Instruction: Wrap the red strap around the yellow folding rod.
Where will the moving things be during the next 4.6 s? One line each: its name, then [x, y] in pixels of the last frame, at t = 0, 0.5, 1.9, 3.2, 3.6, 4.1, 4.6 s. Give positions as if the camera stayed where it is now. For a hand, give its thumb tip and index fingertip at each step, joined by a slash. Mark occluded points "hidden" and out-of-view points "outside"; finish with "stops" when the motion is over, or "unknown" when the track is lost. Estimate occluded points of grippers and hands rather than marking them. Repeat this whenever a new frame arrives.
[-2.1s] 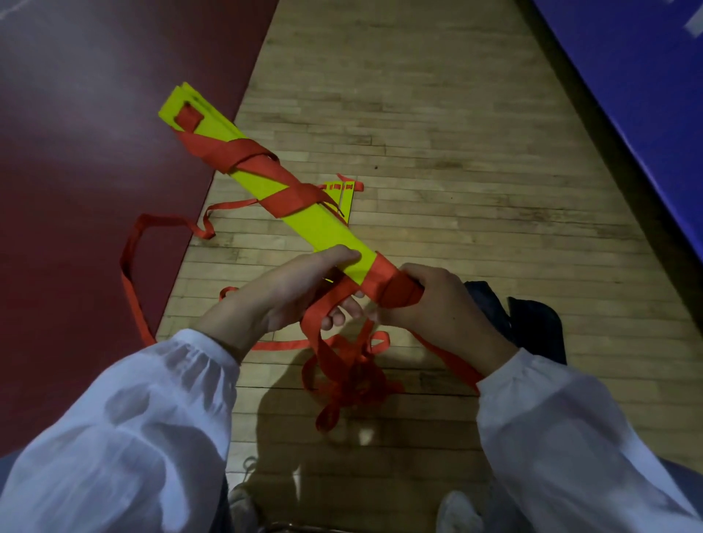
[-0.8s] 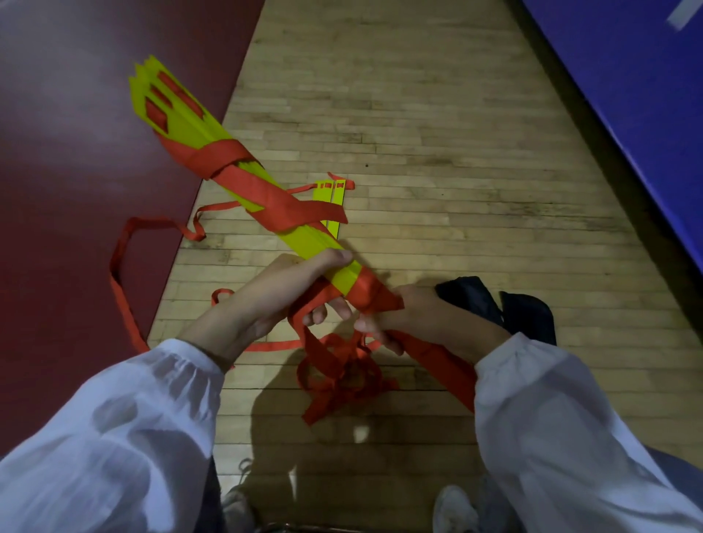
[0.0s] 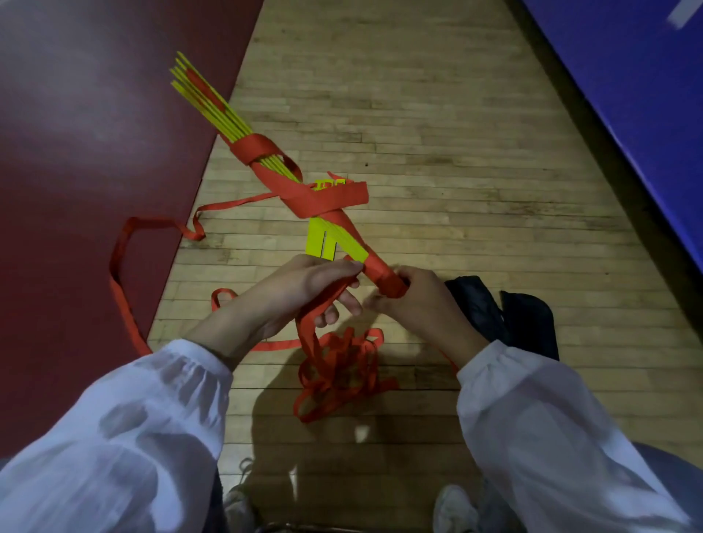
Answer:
yellow folding rod: [338, 236] [323, 248] [324, 232] [327, 241] [326, 235] [319, 245] [336, 247]
left hand: [365, 261]/[364, 286] [353, 253]/[354, 290] [351, 241]/[356, 286] [358, 246]/[371, 288] [355, 239]/[361, 293] [345, 247]/[360, 283] [354, 262]/[357, 304]
right hand: [357, 300]/[373, 287] [352, 304]/[376, 287] [357, 294]/[387, 276] [369, 268]/[357, 304] [376, 266]/[365, 285] [358, 278]/[361, 283] [383, 266]/[367, 279]

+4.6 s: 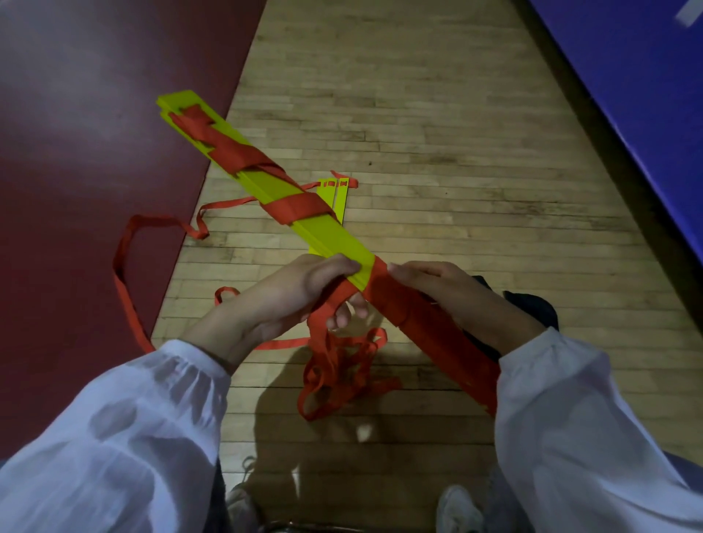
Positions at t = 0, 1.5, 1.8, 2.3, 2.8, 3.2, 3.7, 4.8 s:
yellow folding rod: [343, 247] [340, 266] [344, 264] [348, 266] [350, 244] [346, 266] [350, 259] [349, 254]
left hand: [361, 262]/[364, 305] [357, 244]/[372, 293] [361, 241]/[369, 283] [369, 245]/[376, 286] [368, 236]/[368, 287] [362, 248]/[368, 281] [363, 259]/[372, 286] [355, 231]/[372, 297]
right hand: [391, 266]/[373, 279] [356, 290]/[382, 279] [400, 245]/[375, 290] [375, 266]/[369, 321] [380, 261]/[373, 292] [360, 276]/[376, 285] [388, 256]/[373, 279] [374, 269]/[378, 270]

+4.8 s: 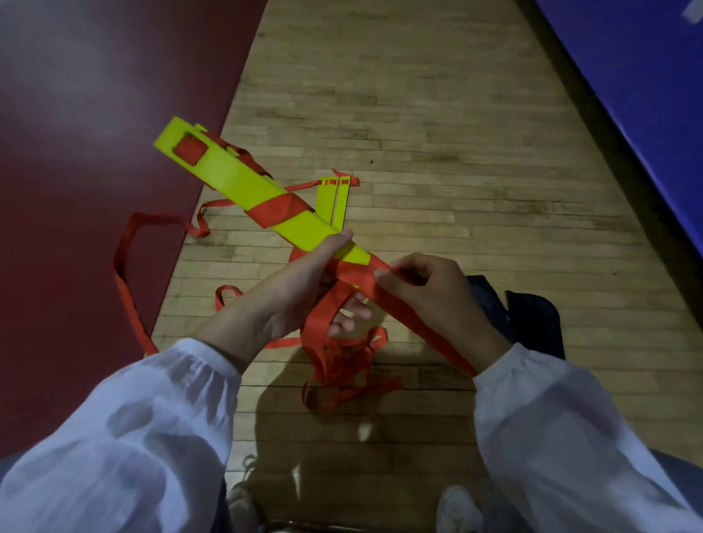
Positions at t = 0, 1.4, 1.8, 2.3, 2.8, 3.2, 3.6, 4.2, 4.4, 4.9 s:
yellow folding rod: [349, 253] [355, 260] [357, 249] [342, 258] [355, 265] [354, 263] [360, 256] [353, 268] [350, 271] [357, 277]
left hand: [356, 230]/[373, 297] [371, 237]/[381, 289] [362, 231]/[372, 295] [363, 246]/[372, 283] [373, 271]/[375, 315] [379, 268]/[389, 294] [366, 254]/[374, 298] [362, 238]/[370, 293] [366, 246]/[372, 288] [374, 254]/[376, 292]
right hand: [375, 268]/[379, 269] [378, 269]/[367, 297] [379, 263]/[378, 278] [362, 285]/[380, 273] [385, 263]/[373, 276] [384, 265]/[378, 277] [384, 261]/[385, 264] [366, 277]/[379, 270] [362, 284]/[377, 272] [381, 264]/[363, 303]

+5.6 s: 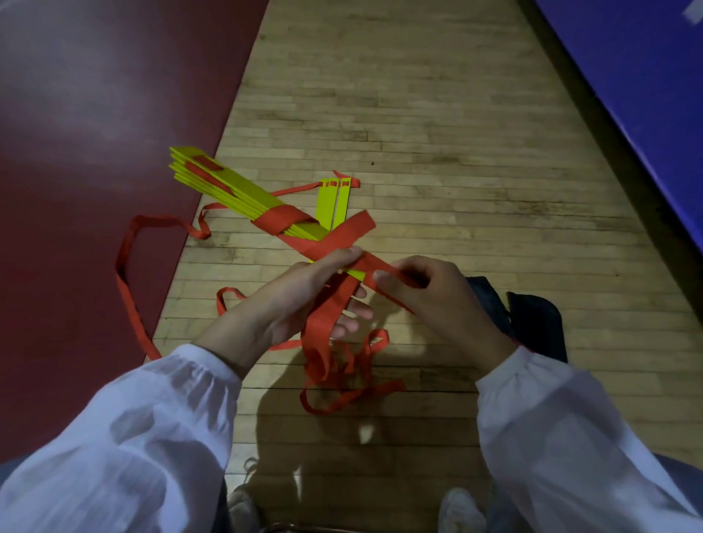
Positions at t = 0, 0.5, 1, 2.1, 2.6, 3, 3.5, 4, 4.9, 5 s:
left hand: [366, 245]/[371, 292] [356, 249]/[374, 279] [369, 257]/[382, 294] [358, 239]/[379, 305] [367, 242]/[382, 284] [370, 241]/[390, 292] [372, 251]/[381, 281] [362, 255]/[376, 286] [378, 273]/[385, 301] [376, 268]/[383, 294]
right hand: [374, 271]/[378, 272] [364, 280]/[380, 269] [374, 278]/[373, 288] [360, 296]/[376, 281] [387, 262]/[370, 286] [388, 267]/[370, 290] [380, 269]/[374, 265] [364, 287]/[373, 270] [376, 281]/[389, 272] [374, 283]/[390, 270]

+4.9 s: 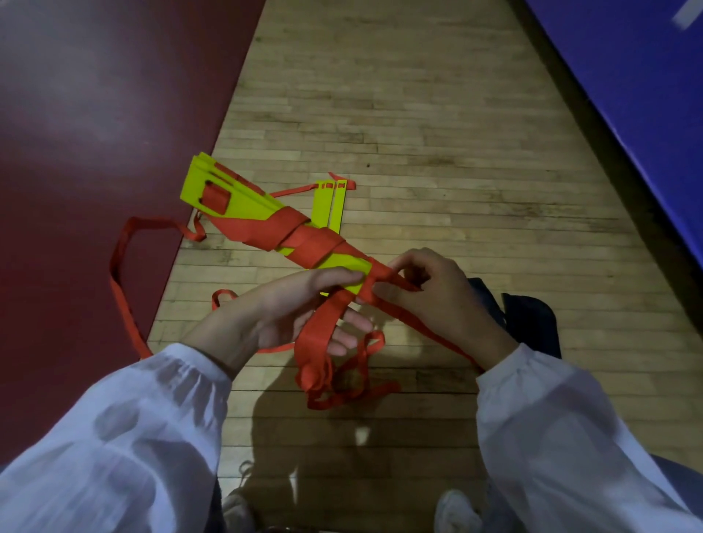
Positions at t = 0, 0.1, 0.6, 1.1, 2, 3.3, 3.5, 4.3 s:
yellow folding rod: [360, 275] [359, 273] [353, 278] [359, 284] [354, 272] [352, 292] [344, 315] [346, 363]
red strap: [314, 339] [313, 339] [312, 341] [318, 341] [317, 341] [314, 364] [329, 384] [333, 459]
left hand: [370, 275]/[379, 303] [369, 270]/[376, 296] [361, 247]/[373, 292] [372, 252]/[378, 294] [359, 246]/[372, 298] [291, 248]/[310, 265] [277, 294]/[284, 296] [207, 343]/[233, 346]
right hand: [370, 283]/[383, 273] [367, 284]/[384, 271] [357, 295]/[379, 279] [379, 267]/[361, 312] [363, 277]/[356, 273] [353, 311]/[361, 309] [340, 328]/[350, 316] [350, 387]/[361, 370]

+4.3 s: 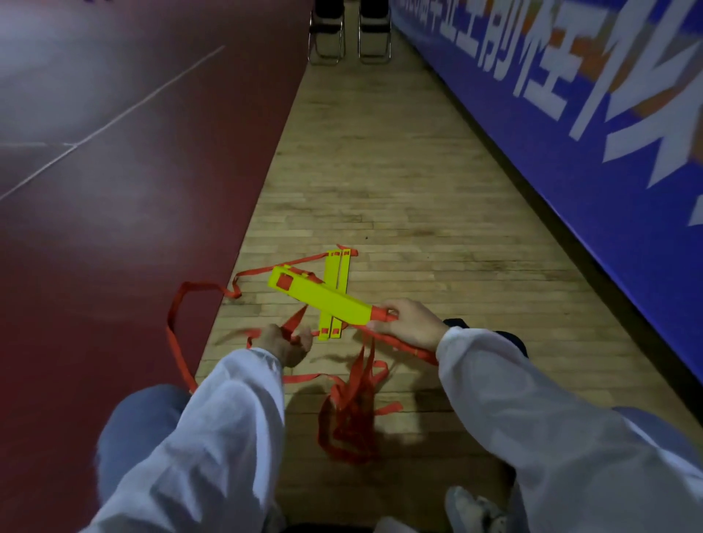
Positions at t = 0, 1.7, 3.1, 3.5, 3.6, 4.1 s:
yellow folding rod: [362, 314] [387, 244] [379, 312] [375, 315] [376, 317] [372, 321]
red strap: [357, 379] [377, 319] [351, 366] [354, 367] [353, 369] [340, 373]
left hand: [282, 325]/[297, 327] [407, 306]/[412, 300] [374, 288]/[384, 339] [369, 292]/[386, 336] [371, 291]/[386, 338] [373, 303]/[385, 351]
right hand: [365, 323]/[370, 320] [392, 249]/[385, 256] [374, 321]/[377, 304] [390, 303]/[381, 329] [387, 307]/[381, 329] [380, 319]/[381, 341]

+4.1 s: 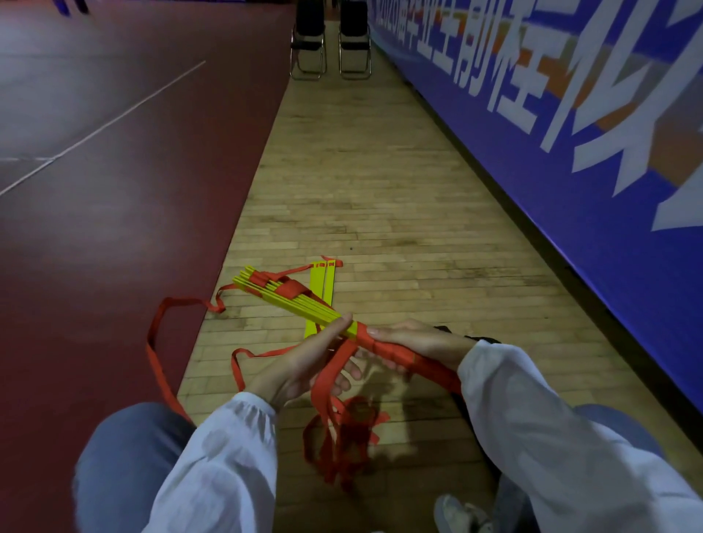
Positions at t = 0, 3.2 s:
yellow folding rod: [354, 332] [347, 345]
left hand: [354, 314]/[366, 361] [337, 320]/[349, 347]
right hand: [361, 329]/[363, 351] [356, 325]/[358, 368]

